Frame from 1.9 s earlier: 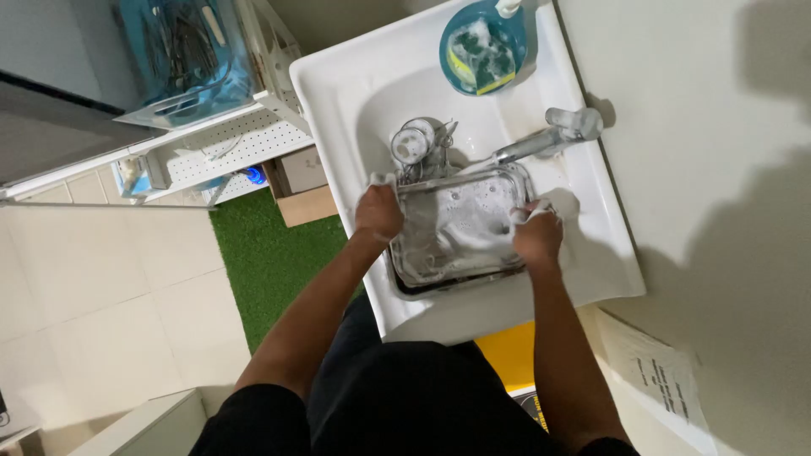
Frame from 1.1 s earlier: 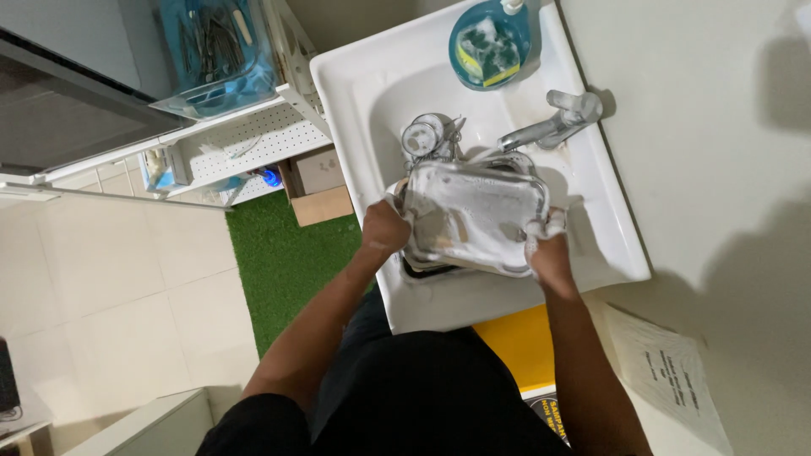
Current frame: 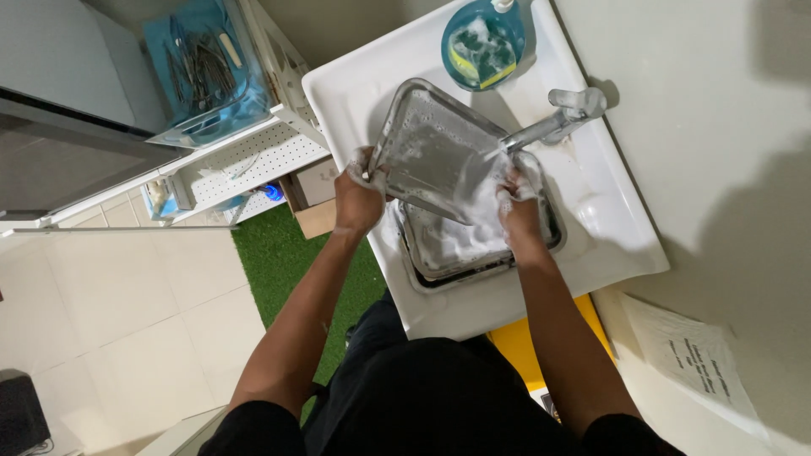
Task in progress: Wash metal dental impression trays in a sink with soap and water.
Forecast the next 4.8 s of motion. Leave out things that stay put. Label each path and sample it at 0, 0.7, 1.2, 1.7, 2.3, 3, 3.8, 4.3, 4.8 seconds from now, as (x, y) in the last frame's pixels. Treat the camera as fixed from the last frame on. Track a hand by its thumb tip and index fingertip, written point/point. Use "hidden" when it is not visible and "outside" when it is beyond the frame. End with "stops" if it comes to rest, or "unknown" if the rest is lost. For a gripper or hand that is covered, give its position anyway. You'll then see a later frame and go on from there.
rectangular stainless steel tray: (440, 152) (440, 154) (482, 178) (498, 185) (488, 181) (464, 163) (419, 149) (380, 151) (383, 152)
left hand: (386, 166)/(381, 154) (382, 160)/(374, 143) (410, 160)/(416, 150) (431, 136)/(432, 148) (432, 124)/(434, 141) (408, 127)/(402, 133) (359, 177)/(347, 157) (320, 187)/(300, 167) (320, 181)/(304, 161)
right hand: (499, 188)/(505, 171) (499, 191)/(504, 177) (531, 222)/(531, 207) (533, 224)/(524, 222) (529, 219)/(526, 210) (516, 198)/(512, 190) (504, 156)/(488, 157) (500, 138)/(497, 149) (506, 156)/(491, 131)

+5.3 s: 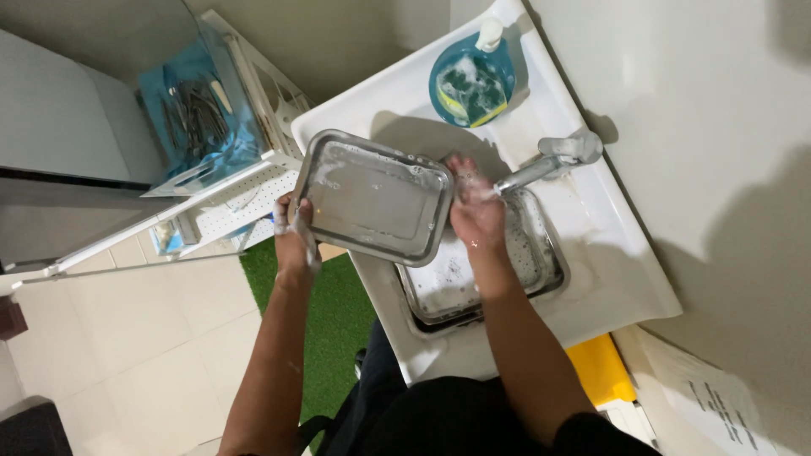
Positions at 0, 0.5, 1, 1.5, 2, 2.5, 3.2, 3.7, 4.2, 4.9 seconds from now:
rectangular stainless steel tray: (375, 198) (440, 209) (443, 221) (442, 222) (473, 225) (491, 233) (502, 268) (516, 307) (559, 305) (552, 309)
left hand: (305, 201)/(303, 198) (383, 185)/(380, 179) (381, 207)/(381, 187) (382, 218)/(380, 193) (400, 212)/(412, 185) (426, 172)/(429, 175) (442, 180)/(444, 176) (462, 190)/(461, 189) (478, 187)/(481, 185) (489, 208)/(488, 201)
right hand: (476, 173)/(469, 163) (491, 246)/(496, 224) (500, 253)/(500, 240) (507, 255)/(506, 237) (526, 254)/(526, 236) (535, 270)/(538, 255) (557, 299)/(560, 282) (582, 311)/(583, 302) (604, 293)/(606, 281) (590, 310)/(594, 293)

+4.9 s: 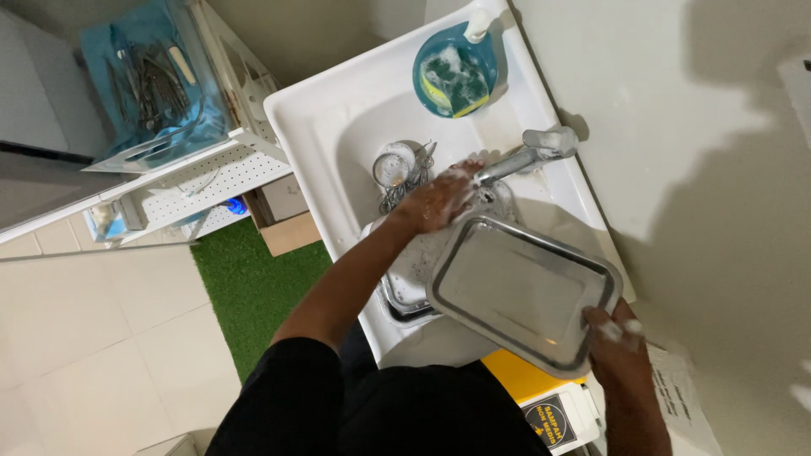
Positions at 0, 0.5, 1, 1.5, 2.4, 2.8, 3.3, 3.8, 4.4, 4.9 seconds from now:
rectangular stainless steel tray: (525, 294) (458, 230) (412, 193) (371, 189) (370, 191) (370, 188) (374, 180) (379, 172) (336, 167) (334, 168)
left hand: (470, 194)/(468, 188) (415, 184)/(409, 173) (352, 170)/(347, 161) (295, 174)/(305, 166) (303, 177)/(310, 169) (298, 178)/(304, 165) (299, 180)/(301, 159) (307, 179)/(300, 155) (271, 176)/(268, 156) (268, 178)/(262, 156)
right hand: (561, 294)/(564, 279) (503, 254)/(509, 234) (484, 210)/(485, 199) (460, 159)/(445, 158) (503, 182)/(494, 174) (520, 187)/(517, 152) (498, 198)/(498, 192) (461, 204)/(450, 205) (477, 220)/(493, 190) (427, 235)/(445, 200)

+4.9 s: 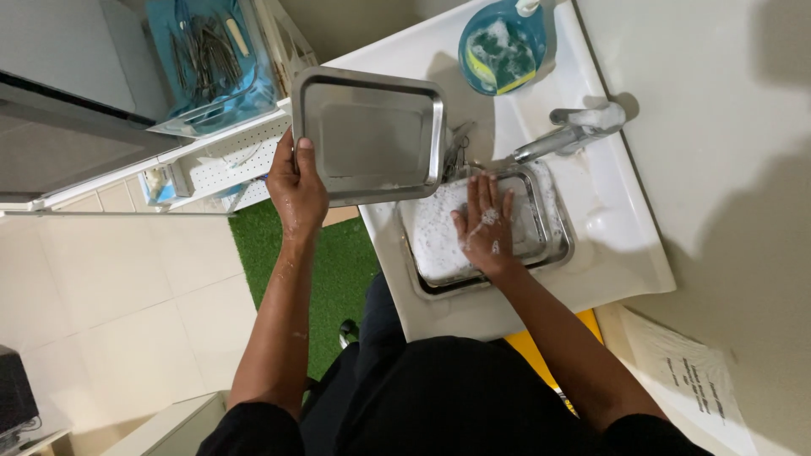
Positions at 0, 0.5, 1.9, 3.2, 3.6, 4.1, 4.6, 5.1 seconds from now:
rectangular stainless steel tray: (369, 137) (371, 139) (397, 146) (439, 165) (437, 171) (411, 185) (391, 184) (403, 154)
left hand: (304, 142)/(299, 121) (309, 143)/(304, 124) (334, 142)/(332, 129) (379, 151)/(372, 145) (373, 156)/(375, 146) (341, 173)/(343, 160) (316, 175)/(322, 162) (335, 145)/(336, 136)
right hand: (455, 212)/(474, 177) (407, 257)/(406, 217) (513, 188)/(527, 166) (540, 137)/(562, 121) (531, 173)/(521, 166) (508, 157)/(493, 153) (520, 155)/(505, 151) (524, 141)/(506, 122)

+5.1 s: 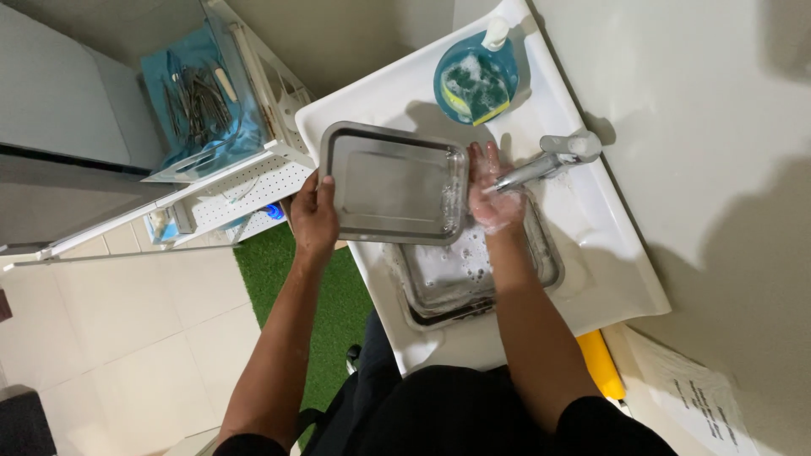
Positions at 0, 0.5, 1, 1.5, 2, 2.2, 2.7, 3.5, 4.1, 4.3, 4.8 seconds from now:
rectangular stainless steel tray: (393, 184) (440, 196) (477, 196) (490, 194) (470, 189) (450, 197) (453, 237) (498, 211) (490, 211) (438, 217) (437, 212)
left hand: (325, 180)/(327, 169) (376, 176)/(387, 173) (410, 158)/(420, 177) (427, 152)/(439, 158) (413, 157)/(416, 154) (393, 176)/(392, 171) (391, 233)/(388, 211) (421, 212)/(402, 160) (431, 210)/(410, 149) (383, 199)/(375, 165) (387, 180)/(388, 158)
right hand: (511, 166)/(492, 147) (521, 195)/(513, 182) (526, 237)/(542, 205) (535, 243)/(551, 218) (524, 229)/(532, 200) (510, 227)/(516, 205) (526, 243)/(525, 220) (587, 200)/(584, 174) (572, 204)/(567, 177) (521, 227)/(518, 199) (496, 240)/(500, 230)

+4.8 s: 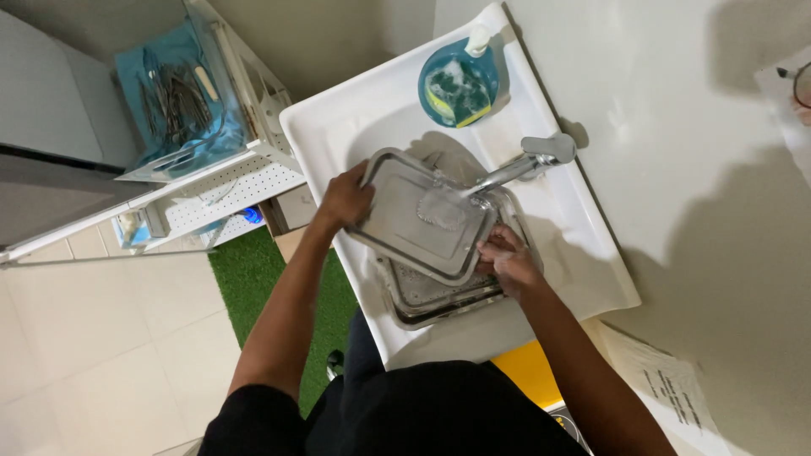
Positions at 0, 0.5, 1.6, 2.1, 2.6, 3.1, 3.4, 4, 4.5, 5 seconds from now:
rectangular stainless steel tray: (421, 217) (460, 217) (467, 224) (468, 226) (444, 217) (367, 202) (342, 199) (344, 196) (397, 196) (414, 243)
left hand: (371, 186)/(371, 164) (410, 180)/(413, 153) (479, 235)/(474, 193) (427, 181)/(429, 186) (386, 202)/(384, 201) (307, 229)/(307, 233) (282, 229)/(275, 215) (280, 228)/(283, 227) (320, 229)/(320, 216) (338, 235)/(336, 207)
right hand: (479, 243)/(482, 234) (501, 248)/(505, 238) (503, 255)/(507, 244) (504, 256)/(508, 250) (497, 233)/(501, 224) (472, 196)/(463, 193) (461, 196)/(459, 210) (481, 208)/(480, 189) (475, 215)/(480, 210) (511, 224)/(505, 210)

